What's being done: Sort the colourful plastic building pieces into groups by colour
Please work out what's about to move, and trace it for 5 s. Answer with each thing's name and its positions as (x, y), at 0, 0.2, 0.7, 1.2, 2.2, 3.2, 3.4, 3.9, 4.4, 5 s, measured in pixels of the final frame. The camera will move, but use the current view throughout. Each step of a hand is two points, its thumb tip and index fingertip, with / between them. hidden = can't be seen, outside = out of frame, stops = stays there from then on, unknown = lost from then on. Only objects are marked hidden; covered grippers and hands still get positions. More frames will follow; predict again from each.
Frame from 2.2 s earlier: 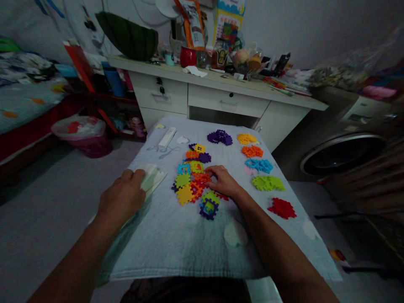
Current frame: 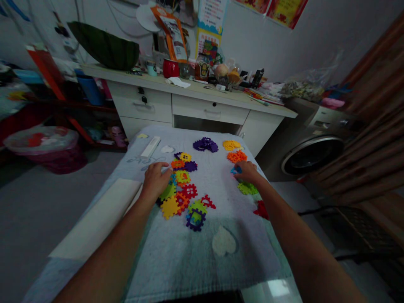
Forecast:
solid purple square piece: (191, 166) (191, 166) (191, 166) (191, 166) (198, 159) (196, 144) (195, 144) hidden hidden hidden
yellow window piece: (186, 157) (186, 157) (186, 157) (186, 157) (186, 157) (186, 157) (186, 157) (185, 156) (189, 154) (224, 139)
left hand: (170, 169)/(169, 166) (172, 169)/(172, 167) (177, 166)/(176, 165) (174, 163)/(174, 163) (175, 164)/(176, 163) stops
right hand: (235, 176)/(235, 169) (236, 177)/(235, 169) (241, 176)/(237, 168) (236, 172)/(231, 164) (202, 160)/(200, 164) (195, 146)/(194, 141) (199, 146)/(198, 142) (190, 160)/(190, 152) (193, 154)/(191, 157) (226, 139)/(228, 138)

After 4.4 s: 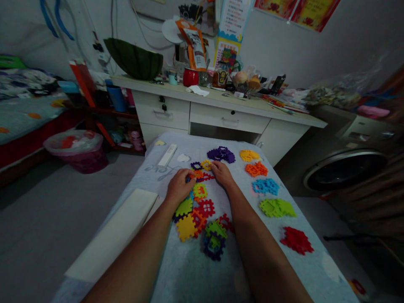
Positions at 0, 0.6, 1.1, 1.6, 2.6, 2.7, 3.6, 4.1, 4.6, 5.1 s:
yellow window piece: (206, 165) (243, 150) (245, 154) hidden hidden hidden hidden hidden hidden hidden
purple piece with round hole: (196, 166) (196, 166) (196, 166) (196, 166) (196, 166) (196, 166) (205, 162) (219, 159) (221, 160) hidden
right hand: (211, 165)/(208, 168) (246, 150)/(248, 149) (247, 152)/(248, 151) unknown

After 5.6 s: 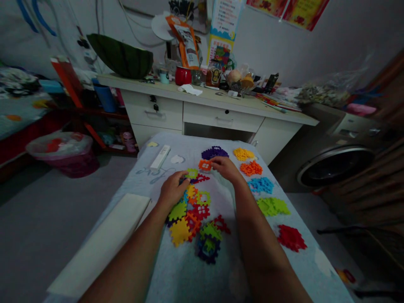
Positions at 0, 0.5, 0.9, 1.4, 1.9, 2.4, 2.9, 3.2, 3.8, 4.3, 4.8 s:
orange square piece: (205, 165) (244, 167) (245, 168) hidden hidden hidden hidden hidden hidden hidden hidden
red triangle piece: (202, 178) (202, 178) (202, 178) (202, 178) (215, 174) (276, 208) (300, 230) (299, 231) hidden hidden hidden
purple triangle piece: (184, 178) (186, 180) (186, 180) (185, 180) (187, 181) (187, 183) (190, 185) stops
left hand: (188, 179)/(189, 173) (189, 181)/(190, 177) (189, 181)/(190, 177) (189, 181)/(191, 177) (189, 181)/(191, 178) (191, 181)/(191, 178) (193, 184)/(192, 182) (195, 186)/(192, 179) (196, 187)/(194, 182) (194, 184)/(193, 183) (189, 178)/(193, 182)
right hand: (212, 165)/(209, 165) (251, 166)/(248, 163) (251, 165)/(250, 161) (211, 180)/(208, 178) (227, 177)/(224, 177) (289, 215)/(288, 217) (308, 240)/(310, 243) (304, 233)/(304, 235) (260, 184)/(255, 179) (260, 186)/(255, 180) (233, 185)/(228, 178)

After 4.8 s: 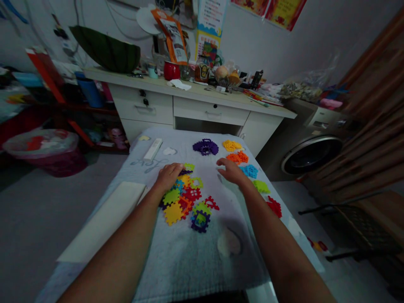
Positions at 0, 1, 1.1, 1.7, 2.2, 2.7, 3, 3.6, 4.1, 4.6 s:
purple triangle piece: (185, 172) (223, 171) (229, 175) (210, 160) (202, 152) hidden hidden hidden hidden hidden
green square frame piece: (189, 167) (189, 167) (189, 167) (189, 167) (189, 167) (189, 167) (191, 166) (195, 158) (200, 159) (240, 173)
left hand: (181, 166)/(185, 170) (186, 174)/(186, 172) (186, 175)/(186, 174) (185, 171)/(186, 172) (186, 171)/(186, 172) (184, 170)/(186, 170) stops
right hand: (220, 171)/(216, 165) (228, 179)/(227, 175) (236, 182)/(234, 179) (216, 165)/(216, 163) (205, 155)/(206, 153) (200, 164)/(199, 162) (194, 175)/(194, 165) (198, 163)/(198, 168) (205, 161)/(203, 158) (241, 169)/(238, 166)

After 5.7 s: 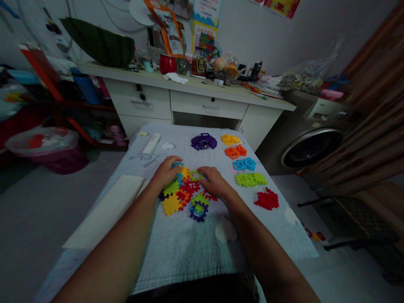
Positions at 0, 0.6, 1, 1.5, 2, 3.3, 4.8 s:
green arched frame piece: (196, 176) (200, 169) (205, 168) (218, 166) (257, 174) hidden hidden
red triangle piece: (210, 194) (210, 194) (210, 194) (210, 194) (210, 194) (210, 185) (267, 194)
left hand: (180, 166)/(182, 162) (182, 176)/(183, 167) (204, 222)/(208, 194) (211, 212)/(213, 204) (199, 195)/(201, 191) (180, 179)/(178, 171) (175, 174)/(174, 171)
right hand: (202, 181)/(197, 172) (202, 175)/(199, 173) (207, 172)/(205, 173) (225, 166)/(224, 161) (263, 171)/(259, 170) (216, 189)/(209, 184) (264, 198)/(262, 193)

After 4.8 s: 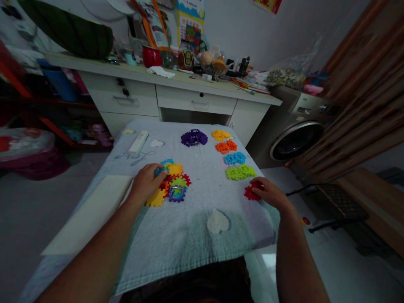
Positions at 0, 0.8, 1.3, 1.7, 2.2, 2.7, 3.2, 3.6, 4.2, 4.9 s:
red window piece: (184, 179) (185, 180) (201, 179) (243, 184) (241, 190) stops
purple square frame piece: (177, 193) (177, 193) (177, 193) (177, 193) (177, 193) (178, 188) (190, 169) (198, 141) (199, 140) hidden
left hand: (165, 171)/(164, 168) (165, 171)/(164, 168) (178, 181)/(172, 167) (181, 190)/(178, 173) (177, 183)/(177, 175) (161, 169)/(164, 167) (167, 169)/(169, 167) (164, 167)/(167, 165) (160, 166)/(162, 164) (158, 162)/(160, 161)
right hand: (254, 189)/(252, 184) (190, 187)/(182, 175) (206, 186)/(201, 175) (247, 191)/(242, 180) (238, 195)/(233, 183) (181, 196)/(177, 182) (194, 176)/(191, 165) (198, 146)/(201, 138) (201, 145)/(201, 140) (186, 165)/(183, 165)

